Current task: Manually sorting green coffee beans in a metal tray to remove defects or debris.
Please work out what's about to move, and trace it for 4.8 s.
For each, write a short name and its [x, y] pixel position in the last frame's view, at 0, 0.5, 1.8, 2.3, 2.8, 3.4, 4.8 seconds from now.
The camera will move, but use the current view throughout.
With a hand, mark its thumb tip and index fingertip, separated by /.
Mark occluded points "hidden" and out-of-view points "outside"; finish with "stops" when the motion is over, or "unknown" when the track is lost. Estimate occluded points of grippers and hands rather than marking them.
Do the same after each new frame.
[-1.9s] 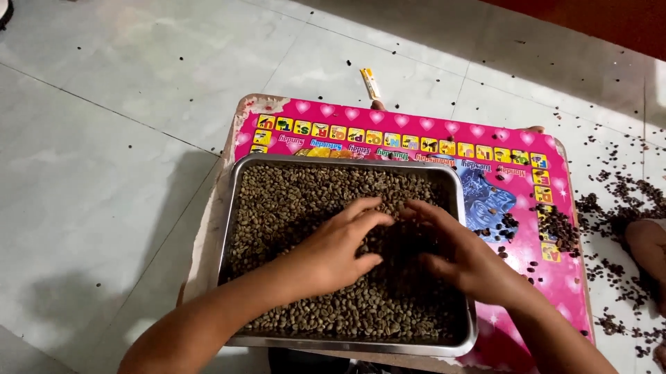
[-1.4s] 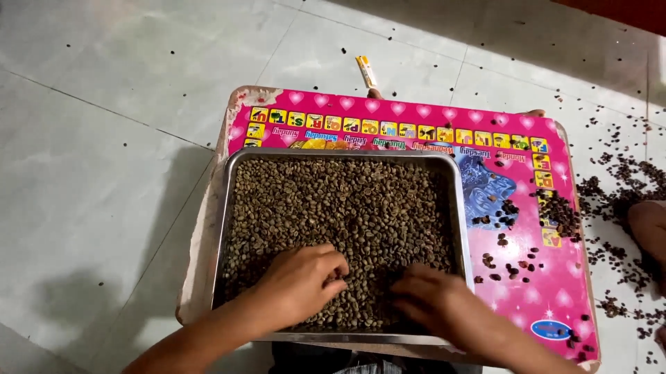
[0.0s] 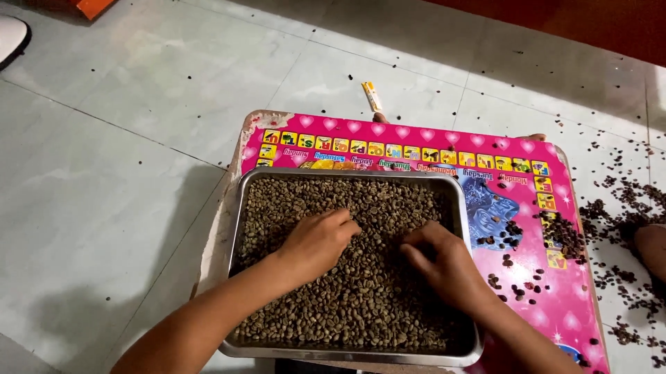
left hand: [334, 230]/[353, 232] [357, 244]/[361, 241] [317, 239]/[326, 236] [334, 234]/[347, 227] [343, 243]/[349, 250] [375, 218]/[380, 234] [298, 230]/[309, 225]
right hand: [407, 254]/[408, 250] [427, 248]/[411, 243] [461, 269]/[445, 246] [403, 260]/[395, 247] [432, 269]/[423, 263] [433, 239]/[406, 243] [375, 307]/[355, 286]

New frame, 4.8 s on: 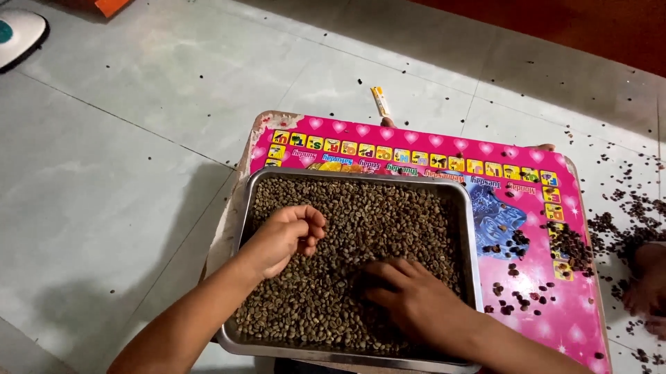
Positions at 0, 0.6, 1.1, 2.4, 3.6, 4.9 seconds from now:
left hand: [309, 233]/[321, 228] [343, 248]/[352, 242] [339, 233]/[336, 236] [326, 221]/[333, 224] [352, 251]/[352, 251] [343, 228]/[355, 215]
right hand: [385, 312]/[365, 291] [410, 258]/[394, 246] [363, 256]/[356, 246] [381, 238]/[374, 226] [382, 235]/[373, 231] [368, 257]/[371, 254]

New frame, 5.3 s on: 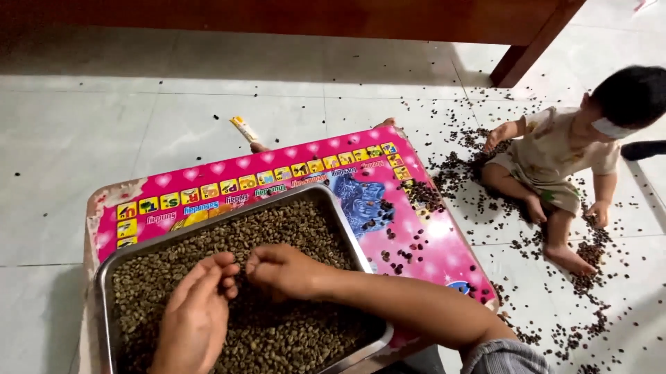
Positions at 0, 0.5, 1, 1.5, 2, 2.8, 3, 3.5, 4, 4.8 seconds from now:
left hand: [215, 274]/[231, 261] [290, 322]/[296, 323] [202, 285]/[212, 285] [183, 307]/[196, 301] [238, 307]/[243, 304] [249, 288]/[256, 284] [250, 262]/[256, 245] [273, 255]/[273, 245] [270, 265]/[270, 248] [245, 272]/[249, 265]
right hand: [253, 273]/[253, 277] [339, 237]/[327, 250] [617, 125]/outside [520, 194]/[534, 178] [335, 229]/[323, 224] [283, 240]/[276, 235] [283, 245]/[279, 238] [290, 250]/[281, 247] [287, 255]/[280, 254] [322, 227]/[312, 215]

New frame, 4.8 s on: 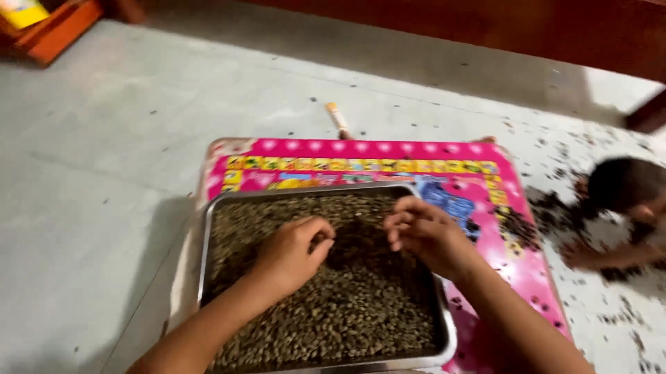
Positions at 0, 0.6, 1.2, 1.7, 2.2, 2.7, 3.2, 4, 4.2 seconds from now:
pile of green coffee beans: [321, 280] [308, 282] [314, 281] [303, 280] [309, 280] [306, 282] [305, 284] [310, 278] [305, 276]
left hand: [325, 245]/[329, 240] [335, 240]/[337, 242] [292, 237]/[297, 237] [277, 229]/[283, 226] [283, 227]/[288, 225] [282, 214]/[281, 215] [260, 223]/[265, 218] [265, 214]/[269, 211] [278, 218]/[283, 216]
right hand: [403, 225]/[396, 211] [386, 222]/[376, 218] [356, 246]/[353, 242] [356, 217]/[351, 213] [318, 225]/[313, 215] [308, 216]/[303, 207] [353, 195]/[348, 194] [307, 225]/[302, 218] [341, 203]/[338, 208]

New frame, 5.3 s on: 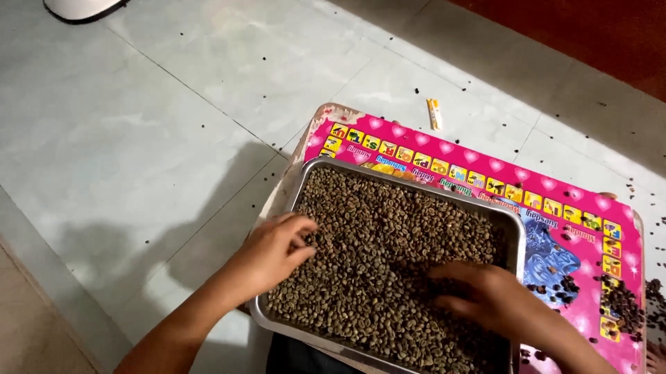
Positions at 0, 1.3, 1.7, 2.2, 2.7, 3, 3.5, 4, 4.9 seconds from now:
left hand: [307, 251]/[312, 231] [354, 331]/[360, 273] [329, 265]/[336, 236] [351, 291]/[354, 275] [358, 291]/[361, 275] [341, 286]/[346, 273] [349, 295]/[349, 291] [339, 280]/[339, 275] [383, 334]/[386, 331]
right hand: [445, 307]/[431, 275] [441, 354]/[448, 274] [377, 285]/[354, 240] [477, 313]/[468, 292] [411, 275]/[406, 262] [431, 279]/[424, 263] [471, 262]/[452, 262] [426, 345]/[420, 332] [453, 337]/[429, 322]

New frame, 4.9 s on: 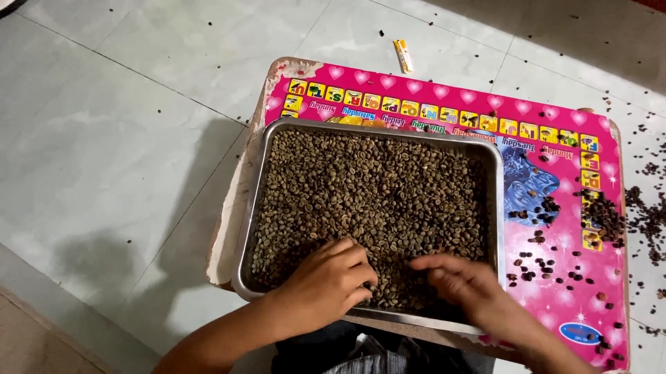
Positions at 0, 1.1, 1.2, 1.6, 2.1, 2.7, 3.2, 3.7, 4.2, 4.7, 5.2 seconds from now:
left hand: [367, 289]/[370, 285] [344, 250]/[350, 244] [343, 245]/[346, 244] [352, 250]/[355, 248] [359, 239]/[355, 241] [371, 208]/[382, 206] [356, 188]/[373, 191] [354, 187]/[375, 193] [370, 188]/[380, 185] [372, 176]/[377, 174] [379, 183]/[377, 180]
right hand: [437, 279]/[413, 268] [433, 253]/[417, 252] [423, 250]/[411, 241] [398, 232]/[389, 222] [415, 226]/[406, 229] [415, 227]/[409, 223] [396, 240]/[393, 232] [430, 209]/[419, 206] [407, 199]/[398, 184] [452, 169]/[442, 154] [453, 159]/[435, 167]

